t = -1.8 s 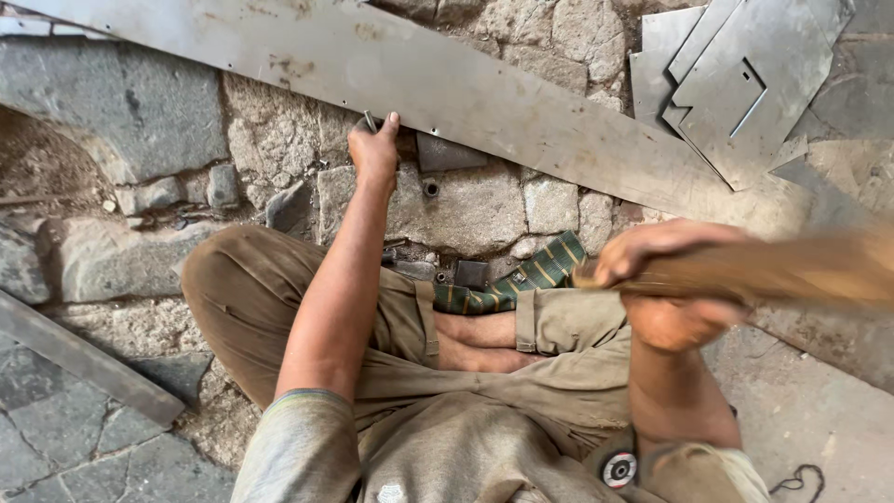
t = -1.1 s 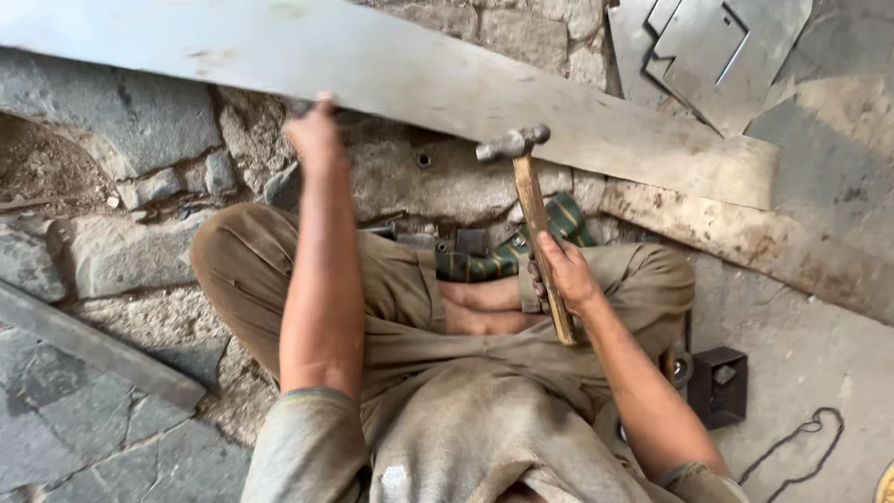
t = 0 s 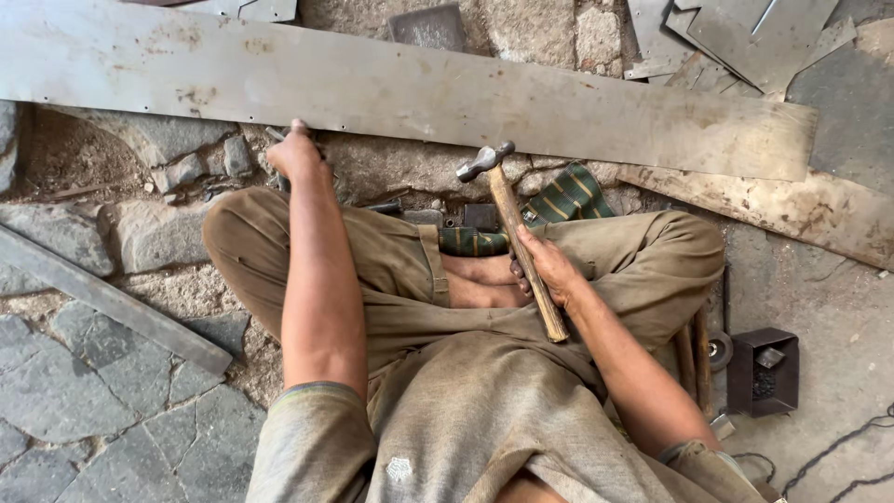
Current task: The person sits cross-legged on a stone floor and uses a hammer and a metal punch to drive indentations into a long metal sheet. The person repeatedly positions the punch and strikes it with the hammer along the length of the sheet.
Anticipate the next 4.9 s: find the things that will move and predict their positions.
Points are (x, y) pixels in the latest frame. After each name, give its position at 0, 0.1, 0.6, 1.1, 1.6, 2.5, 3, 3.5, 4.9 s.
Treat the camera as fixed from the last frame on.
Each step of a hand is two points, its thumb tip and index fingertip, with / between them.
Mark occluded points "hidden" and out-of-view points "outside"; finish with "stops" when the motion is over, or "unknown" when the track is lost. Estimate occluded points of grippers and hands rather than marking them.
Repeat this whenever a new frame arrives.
ball-peen hammer with wooden handle: (514, 228) (518, 232) (551, 211) (516, 181) (539, 184) (498, 137) (559, 191) (569, 194) (506, 150)
long metal sheet with punched edge: (363, 87) (364, 88) (370, 82) (370, 82) (354, 78) (326, 28) (331, 64) (348, 56) (348, 56)
metal punches: (291, 140) (296, 141) (400, 114) (434, 122) (379, 142) (355, 93) (296, 119) (369, 103) (432, 108)
left hand: (297, 122)/(296, 128) (305, 123)/(299, 121) (406, 100)/(399, 105) (447, 123)/(435, 118) (391, 111)/(387, 127) (375, 82)/(365, 93) (301, 99)/(302, 109) (362, 95)/(358, 93) (444, 108)/(439, 103)
right hand: (524, 226)/(516, 255) (527, 228)/(518, 256) (563, 228)/(541, 248) (517, 198)/(519, 194) (547, 207)/(538, 224) (510, 181)/(512, 192) (566, 211)/(555, 229) (573, 217)/(558, 233) (518, 190)/(531, 203)

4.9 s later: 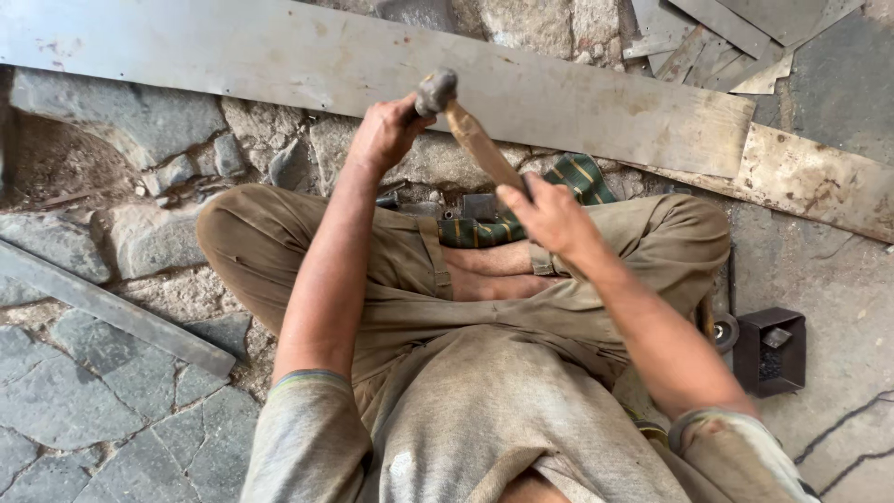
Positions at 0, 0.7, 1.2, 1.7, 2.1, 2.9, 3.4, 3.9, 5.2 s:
ball-peen hammer with wooden handle: (489, 156) (755, 111) (509, 137) (539, 218) stops
long metal sheet with punched edge: (328, 63) (306, 38) (308, 42) (349, 9) (315, 23) (294, 116) (279, 122) hidden (331, 63)
metal punches: (415, 113) (360, 118) (351, 106) (345, 72) (307, 91) (219, 345) (204, 405) (271, 482) (365, 131)
steel carpenter's square: (84, 296) (84, 296) (84, 296) (84, 296) (84, 296) (84, 296) outside outside (230, 429)
left hand: (427, 113)/(422, 108) (379, 97)/(367, 104) (372, 92)/(356, 95) (363, 47)/(357, 59) (308, 70)/(320, 78) (235, 321)/(214, 354) (227, 384)/(214, 411) (269, 458)/(265, 495) (377, 117)/(373, 122)
right hand: (505, 195)/(519, 207) (615, 235)/(584, 196) (503, 187)/(507, 171) (567, 178)/(557, 179) (615, 76)/(597, 76) (568, 62)/(545, 63) (561, 49)/(544, 55) unknown

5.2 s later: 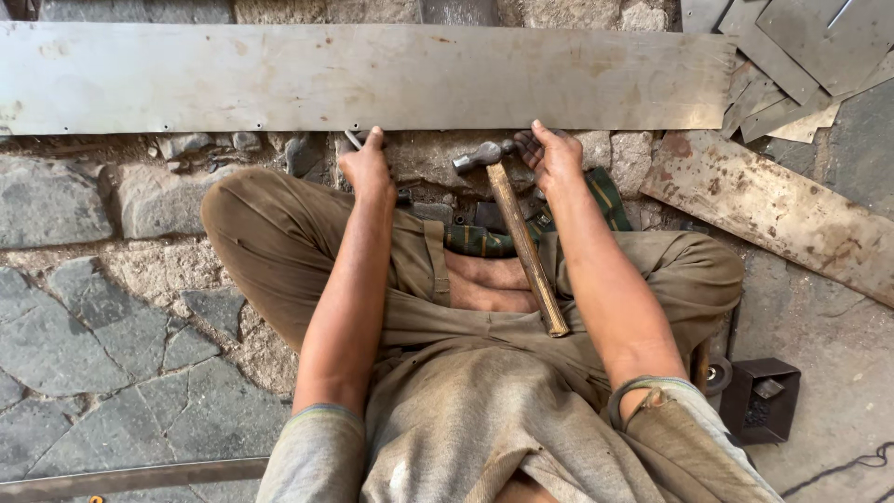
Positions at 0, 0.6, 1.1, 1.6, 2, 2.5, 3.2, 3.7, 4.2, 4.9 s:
ball-peen hammer with wooden handle: (517, 231) (556, 227) (563, 207) (839, 254) (563, 174) (641, 145) (563, 197) (573, 205) (573, 212) (587, 204)
long metal sheet with punched edge: (328, 78) (335, 81) (335, 81) (335, 81) (335, 81) (302, 75) (286, 89) (286, 99) (290, 97) (304, 84)
metal punches: (359, 144) (418, 95) (433, 97) (462, 110) (429, 103) (410, 144) (346, 153) (324, 160) (323, 159) (415, 111)
left hand: (374, 133)/(369, 136) (416, 84)/(404, 81) (449, 101)/(441, 91) (473, 117)/(460, 112) (441, 105)/(437, 104) (420, 115)/(410, 119) (355, 123)/(348, 134) (333, 138)/(332, 151) (332, 137)/(328, 149) (418, 97)/(401, 94)
right hand: (537, 127)/(537, 129) (544, 263)/(547, 257) (544, 249)/(554, 235) (696, 284)/(678, 243) (573, 220)/(557, 219) (615, 251)/(591, 230) (567, 216)/(553, 232) (581, 228)/(563, 243) (579, 233)/(560, 250) (594, 239)/(570, 248)

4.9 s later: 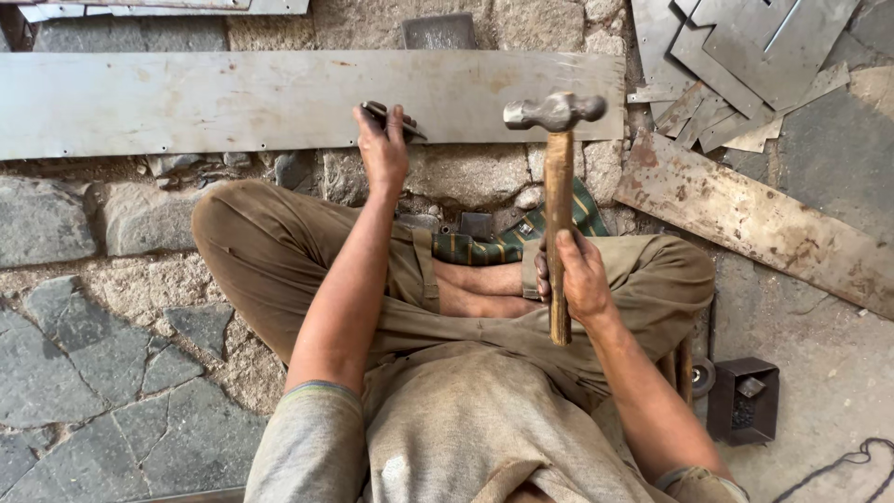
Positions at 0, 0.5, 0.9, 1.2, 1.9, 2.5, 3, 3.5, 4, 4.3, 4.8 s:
ball-peen hammer with wooden handle: (559, 203) (503, 169) (532, 188) (653, 124) (536, 210) (526, 244) (530, 240) (800, 236) (537, 189) (686, 151) (545, 171)
long metal sheet with punched edge: (279, 101) (279, 101) (277, 93) (264, 73) (248, 81) (250, 101) (260, 95) (260, 95) (251, 95) (244, 86) (234, 81)
metal punches: (394, 122) (429, 128) (371, 154) (383, 140) (318, 146) (296, 166) (397, 116) (440, 119) (376, 160) (383, 146) (357, 139)
left hand: (396, 108)/(380, 105) (445, 121)/(436, 113) (384, 127)/(378, 138) (391, 113)/(385, 119) (333, 123)/(328, 132) (305, 140)/(303, 148) (397, 101)/(385, 96) (452, 128)/(449, 117) (383, 132)/(378, 135) (396, 119)/(385, 122) (364, 111)/(346, 119)
right hand: (567, 233)/(545, 244) (518, 202)/(520, 212) (539, 211)/(532, 224) (614, 233)/(581, 217) (544, 214)/(533, 239) (535, 232)/(517, 260) (539, 229)/(520, 256) (614, 228)/(597, 211) (542, 219)/(536, 231) (609, 242)/(587, 218) (542, 194)/(535, 205)

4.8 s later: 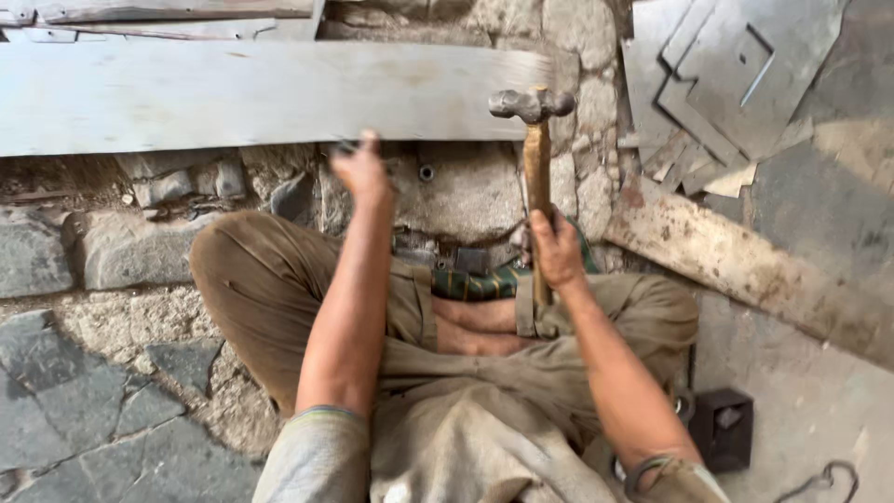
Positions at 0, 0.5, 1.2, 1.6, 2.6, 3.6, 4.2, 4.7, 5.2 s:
ball-peen hammer with wooden handle: (538, 189) (558, 240) (564, 231) (777, 213) (816, 267) (551, 244) (557, 241) (598, 221) (523, 188)
long metal sheet with punched edge: (237, 94) (193, 108) (207, 108) (207, 108) (207, 104) (227, 106) (228, 105) (242, 104) (242, 104)
metal punches: (355, 154) (367, 186) (406, 135) (441, 141) (370, 160) (358, 165) (350, 167) (415, 129) (434, 141)
left hand: (363, 127)/(344, 134) (377, 162)/(377, 169) (410, 124)/(395, 117) (455, 149)/(447, 143) (396, 143)/(377, 144) (375, 143)/(366, 151) (357, 155)/(359, 160) (423, 120)/(411, 116) (455, 140)/(449, 134)
right hand: (535, 211)/(528, 221) (557, 240)/(539, 263) (564, 246)/(543, 264) (666, 279)/(636, 255) (629, 266)/(607, 252) (553, 240)/(537, 262) (557, 239)/(542, 261) (590, 258)/(564, 265) (524, 229)/(526, 235)

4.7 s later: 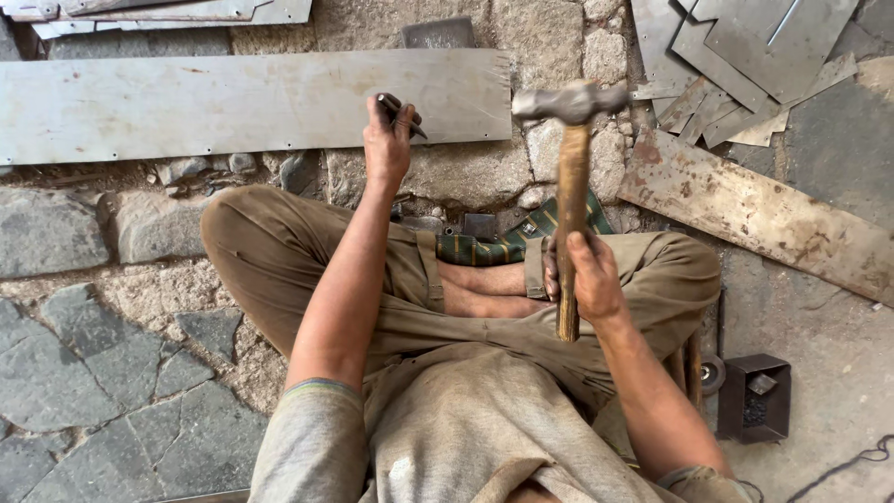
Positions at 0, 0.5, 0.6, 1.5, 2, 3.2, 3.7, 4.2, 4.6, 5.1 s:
ball-peen hammer with wooden handle: (571, 196) (495, 166) (524, 166) (475, 164) (530, 242) (555, 349) stops
long metal sheet with punched edge: (223, 103) (223, 103) (223, 103) (214, 98) (213, 116) (471, 283) outside outside outside (708, 162)
metal punches: (401, 116) (419, 126) (406, 114) (366, 143) (357, 160) (433, 323) (794, 413) (664, 398) (618, 281) (425, 170)
left hand: (408, 106)/(397, 103) (440, 124)/(435, 119) (413, 117)/(412, 113) (386, 123)/(369, 129) (364, 125)/(355, 131) (459, 283)/(452, 297) (853, 440)/(828, 418) (690, 411)/(677, 413) (645, 261)/(654, 263) (451, 178)/(440, 178)
right hand: (576, 237)/(551, 246) (510, 211)/(515, 217) (535, 215)/(528, 221) (494, 193)/(507, 199) (538, 242)/(533, 262) outside/(873, 312) unknown

